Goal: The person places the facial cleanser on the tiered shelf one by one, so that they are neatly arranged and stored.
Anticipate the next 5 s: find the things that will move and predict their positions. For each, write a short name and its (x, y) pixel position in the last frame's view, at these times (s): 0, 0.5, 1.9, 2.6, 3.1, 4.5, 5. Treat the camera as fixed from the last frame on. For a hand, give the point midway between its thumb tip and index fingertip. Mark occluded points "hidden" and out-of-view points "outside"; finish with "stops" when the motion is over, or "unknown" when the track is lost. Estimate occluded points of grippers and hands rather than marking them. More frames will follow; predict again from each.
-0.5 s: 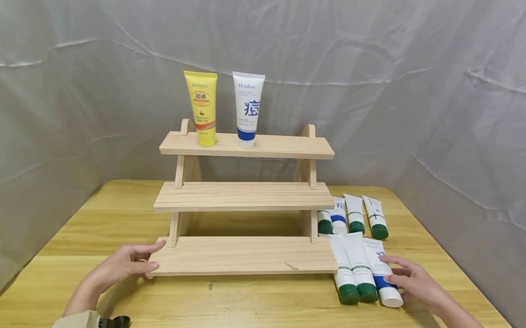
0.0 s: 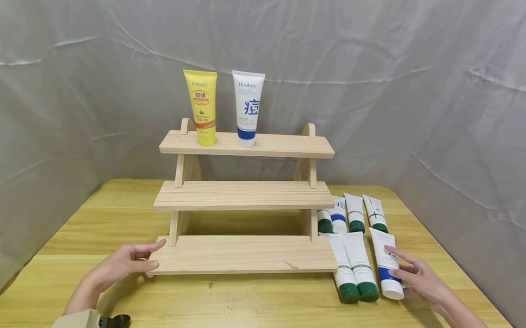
white and blue cleanser tube: (387, 263) (389, 255) (367, 209) (349, 192) (341, 175) (324, 120) (315, 112)
right hand: (388, 260) (387, 248) (365, 207) (350, 186) (343, 173) (320, 125) (311, 119)

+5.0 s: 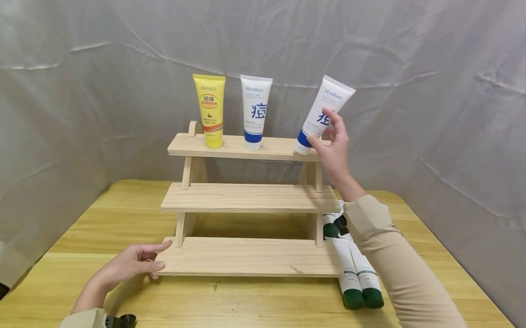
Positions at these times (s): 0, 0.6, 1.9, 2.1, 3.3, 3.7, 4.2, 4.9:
white and blue cleanser tube: (322, 116) (311, 114) (301, 113) stops
right hand: (318, 123) (308, 121) (308, 137) (310, 146) (326, 186) (338, 201) (354, 221) (365, 243)

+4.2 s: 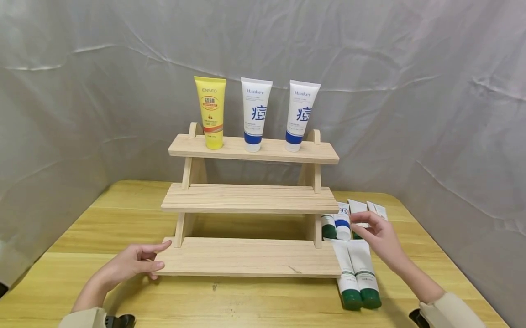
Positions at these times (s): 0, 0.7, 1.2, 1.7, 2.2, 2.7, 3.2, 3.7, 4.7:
white tube with green cap: (364, 273) (364, 273) (364, 273) (364, 273) (364, 273) (364, 273) (370, 272) (373, 248) (353, 219)
right hand: (352, 221) (363, 244) (367, 254) (366, 263) (362, 267) (361, 267) (369, 266) (371, 245) (349, 221)

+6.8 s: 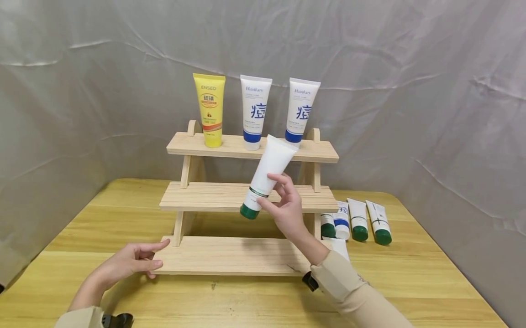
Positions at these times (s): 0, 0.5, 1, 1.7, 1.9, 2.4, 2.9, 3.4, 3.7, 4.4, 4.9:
white tube with green cap: (266, 177) (244, 168) (236, 164) (212, 164) (212, 164) (206, 164) stops
right hand: (264, 187) (242, 182) (232, 180) (213, 179) (214, 180) (210, 181) (223, 191) (243, 205) (254, 207) (279, 219) (301, 228)

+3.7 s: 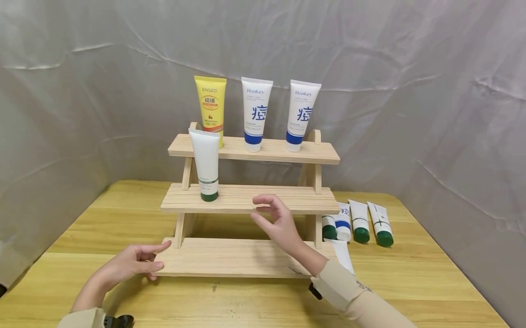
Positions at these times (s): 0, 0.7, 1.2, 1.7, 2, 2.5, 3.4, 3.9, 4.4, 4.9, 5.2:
white tube with green cap: (345, 261) (345, 261) (345, 261) (345, 261) (345, 261) (345, 261) (345, 261) (348, 275) (349, 275) (353, 277) (356, 277)
right hand: (255, 209) (280, 221) (302, 230) (321, 239) (335, 242) (351, 251) (349, 264) (344, 266) (343, 267) (348, 269) (352, 269)

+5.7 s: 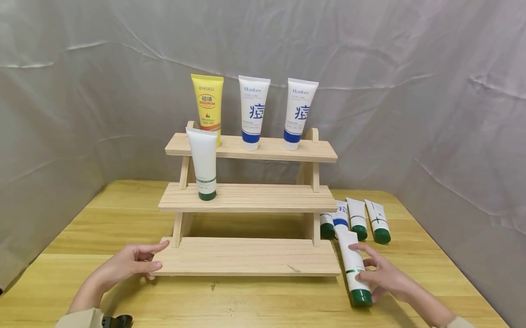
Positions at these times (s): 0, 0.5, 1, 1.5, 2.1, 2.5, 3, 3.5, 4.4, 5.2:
white tube with green cap: (353, 267) (362, 250) (358, 230) (353, 217) (334, 203) (322, 196) (304, 183) (286, 172) (256, 163) (251, 162)
right hand: (353, 261) (360, 244) (356, 230) (351, 217) (337, 203) (324, 196) (305, 187) (287, 177) (257, 169) (257, 172)

